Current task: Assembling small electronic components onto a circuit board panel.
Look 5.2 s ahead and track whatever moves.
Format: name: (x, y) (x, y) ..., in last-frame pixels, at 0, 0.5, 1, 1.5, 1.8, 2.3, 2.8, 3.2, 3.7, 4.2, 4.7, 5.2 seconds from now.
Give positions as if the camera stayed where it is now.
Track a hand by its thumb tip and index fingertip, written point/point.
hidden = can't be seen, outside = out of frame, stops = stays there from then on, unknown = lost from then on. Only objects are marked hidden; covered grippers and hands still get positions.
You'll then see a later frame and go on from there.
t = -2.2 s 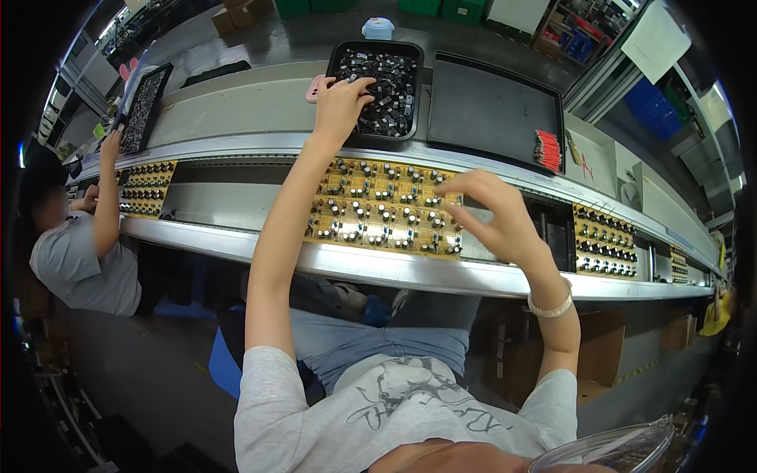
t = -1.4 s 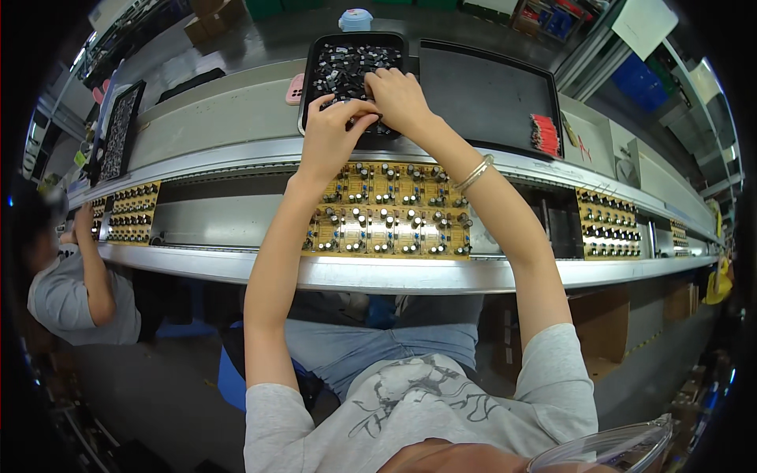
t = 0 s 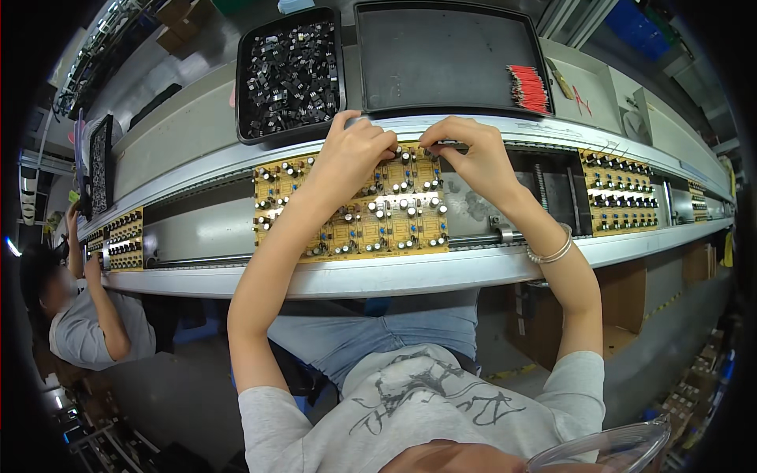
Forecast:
yellow circuit board panel: (351, 201) (351, 201) (351, 201) (351, 201) (351, 201) (351, 201) (345, 200) (296, 207) stops
small black component: hidden hidden hidden hidden hidden (267, 97) (258, 71) (253, 79) (246, 74) (316, 120) (342, 180) (328, 209)
small black component: hidden hidden hidden hidden hidden hidden hidden hidden (282, 103) (364, 188) (358, 213) (354, 213)
left hand: (391, 153)/(388, 149) (393, 155)/(391, 152) (353, 123)/(348, 102) (257, 107)/(252, 97) (262, 109)/(257, 98) (267, 97)/(261, 98) (255, 79)/(258, 74) (250, 81)/(253, 79) (239, 76)/(251, 74) (308, 118)/(317, 101) (337, 182)/(339, 172) (322, 211)/(323, 200)
right hand: (440, 149)/(426, 141) (433, 151)/(424, 141) (433, 153)/(426, 144) (433, 155)/(431, 149) (434, 154)/(433, 148) (436, 146)/(446, 116) (428, 146)/(436, 111) (332, 115)/(338, 94) (291, 107)/(302, 98) (375, 192)/(367, 183) (370, 212)/(368, 206) (366, 213)/(363, 192)

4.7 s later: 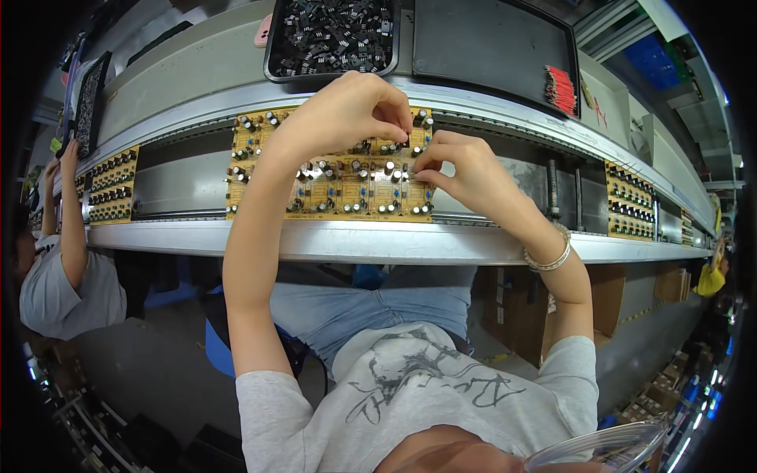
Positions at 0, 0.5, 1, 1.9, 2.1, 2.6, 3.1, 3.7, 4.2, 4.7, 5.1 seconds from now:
small black component: (407, 137) (383, 165) (400, 142) hidden hidden hidden hidden hidden hidden hidden hidden
small black component: (414, 175) (412, 174) (415, 144) (393, 172) (392, 172) (394, 172) (395, 173) hidden hidden hidden hidden
small black component: hidden hidden hidden hidden hidden (304, 40) (312, 58) (324, 74) (338, 85) (345, 93) (345, 103)
small black component: hidden hidden hidden hidden hidden hidden hidden (348, 38) (361, 108) (371, 109) (368, 118)
left hand: (402, 138)/(403, 128) (376, 166)/(379, 155) (393, 146)/(393, 133) (302, 53)/(305, 38) (293, 49)/(293, 36) (303, 37)/(298, 32) (303, 59)/(309, 54) (312, 79)/(320, 74) (336, 92)/(343, 81) (339, 99)/(347, 86) (339, 105)/(343, 98)
right hand: (423, 176)/(422, 170) (421, 177)/(420, 154) (417, 154)/(418, 131) (401, 173)/(405, 167) (400, 172)/(404, 166) (404, 173)/(409, 168) (393, 131)/(396, 112) (346, 40)/(360, 25) (366, 108)/(370, 105) (375, 111)/(379, 108) (374, 118)/(379, 110)

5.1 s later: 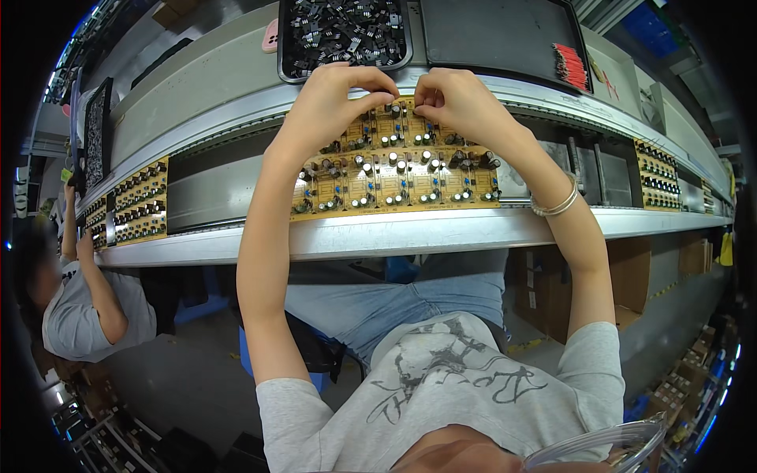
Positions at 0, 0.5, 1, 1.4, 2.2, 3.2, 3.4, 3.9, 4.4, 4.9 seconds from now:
small black component: (395, 96) (387, 84) (384, 108) (383, 107) (380, 108) hidden hidden hidden hidden hidden
small black component: hidden hidden hidden (359, 40) (389, 40) (408, 157) (408, 160) (403, 165) (401, 163) hidden
left hand: (391, 98)/(391, 91) (379, 86)/(381, 75) (379, 110)/(376, 105) (377, 108)/(373, 104) (376, 111)/(374, 108) (330, 63)/(329, 57) (336, 61)/(332, 55) (329, 62)/(322, 58) (323, 60)/(316, 55) (309, 63)/(319, 59)
right hand: (420, 110)/(424, 101) (411, 84)/(416, 73) (372, 36)/(368, 34) (369, 42)/(366, 38) (397, 53)/(391, 28) (415, 162)/(412, 148) (415, 161)/(414, 150) (413, 162)/(412, 158) (406, 163)/(409, 154) (399, 142)/(404, 125)

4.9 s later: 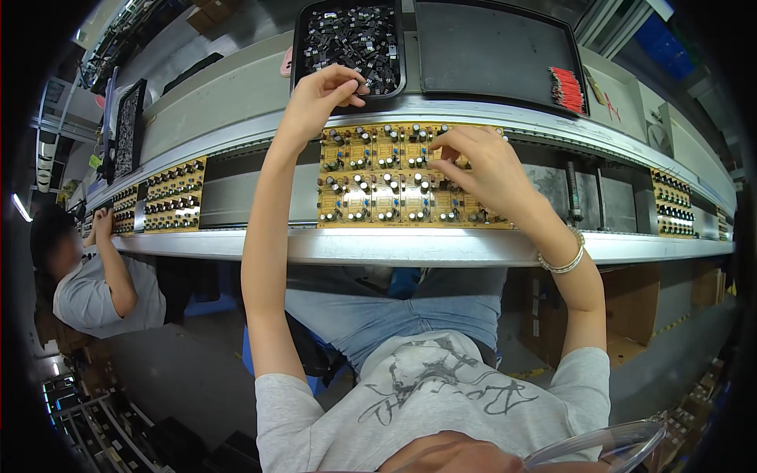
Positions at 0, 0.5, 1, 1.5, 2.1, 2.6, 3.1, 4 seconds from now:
small black component: (362, 83) (396, 138) (402, 162) (417, 180) (413, 180) hidden hidden hidden
small black component: hidden hidden hidden (363, 84) (410, 109) (405, 111) (402, 112) (392, 131)
left hand: (356, 83)/(364, 80) (387, 140)/(397, 134) (394, 168)/(406, 160) (409, 186)/(412, 175) (408, 187)/(417, 164) (409, 189)/(427, 146) (334, 81)/(331, 69) (336, 68)/(332, 63)
right hand: (436, 165)/(441, 150) (391, 78)/(391, 71) (368, 73)/(369, 73) (368, 92)/(372, 82) (415, 118)/(419, 104) (409, 121)/(412, 108) (409, 117)/(405, 110) (397, 132)/(401, 126)

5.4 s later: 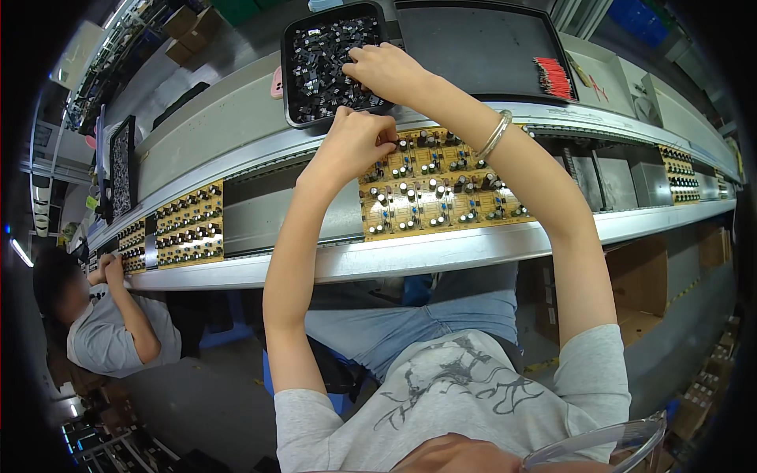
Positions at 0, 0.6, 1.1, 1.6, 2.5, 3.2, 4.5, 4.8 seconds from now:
small black component: hidden (412, 98) (442, 173) (429, 191) (428, 192) hidden hidden hidden
small black component: hidden hidden hidden (350, 77) (357, 84) (401, 176) (404, 194) (402, 194)
left hand: (390, 147)/(386, 141) (384, 128)/(373, 120) (353, 95)/(347, 88) (348, 87)/(348, 76) (351, 90)/(357, 81) (394, 183)/(399, 162) (397, 195)/(397, 189) (395, 196)/(396, 189)
right hand: (364, 79)/(351, 73) (418, 98)/(407, 93) (446, 170)/(442, 169) (435, 194)/(435, 182) (433, 192)/(436, 184) (419, 152)/(424, 136) (411, 149)/(416, 142) (409, 149)/(414, 143)

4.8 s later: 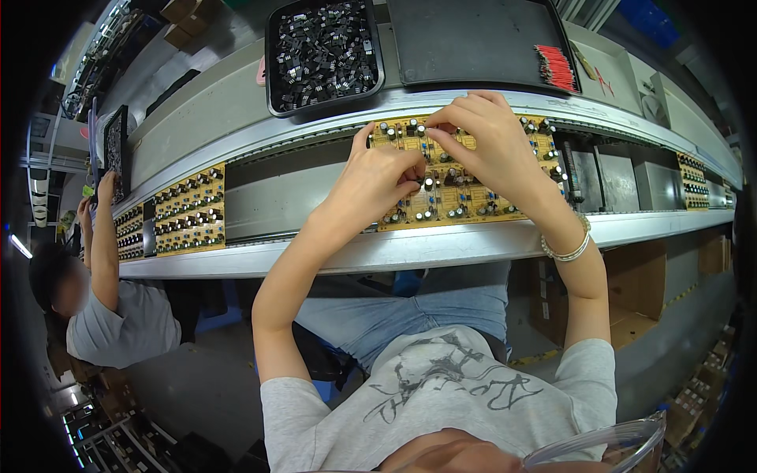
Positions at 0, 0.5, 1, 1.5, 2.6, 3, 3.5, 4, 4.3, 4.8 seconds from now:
small black component: hidden hidden (323, 82) (324, 81) (355, 101) (368, 129) (392, 181) (393, 183) (396, 182) hidden
small black component: hidden hidden hidden (342, 73) (380, 129) (378, 131) (385, 132) (385, 132) (385, 132) hidden
left hand: (413, 183)/(415, 176) (369, 119)/(366, 104) (322, 90)/(317, 74) (326, 85)/(301, 48) (354, 107)/(354, 85) (360, 132)/(361, 122) (384, 187)/(380, 182) (384, 189)/(382, 184) (387, 188)/(386, 181) (379, 176)/(386, 143)
right hand: (434, 135)/(440, 128) (437, 120)/(441, 115) (424, 118)/(425, 111) (343, 79)/(346, 65) (388, 130)/(386, 125) (382, 134)/(385, 126) (386, 120)/(387, 106) (417, 122)/(418, 110) (466, 128)/(466, 115) (565, 168)/(597, 148)

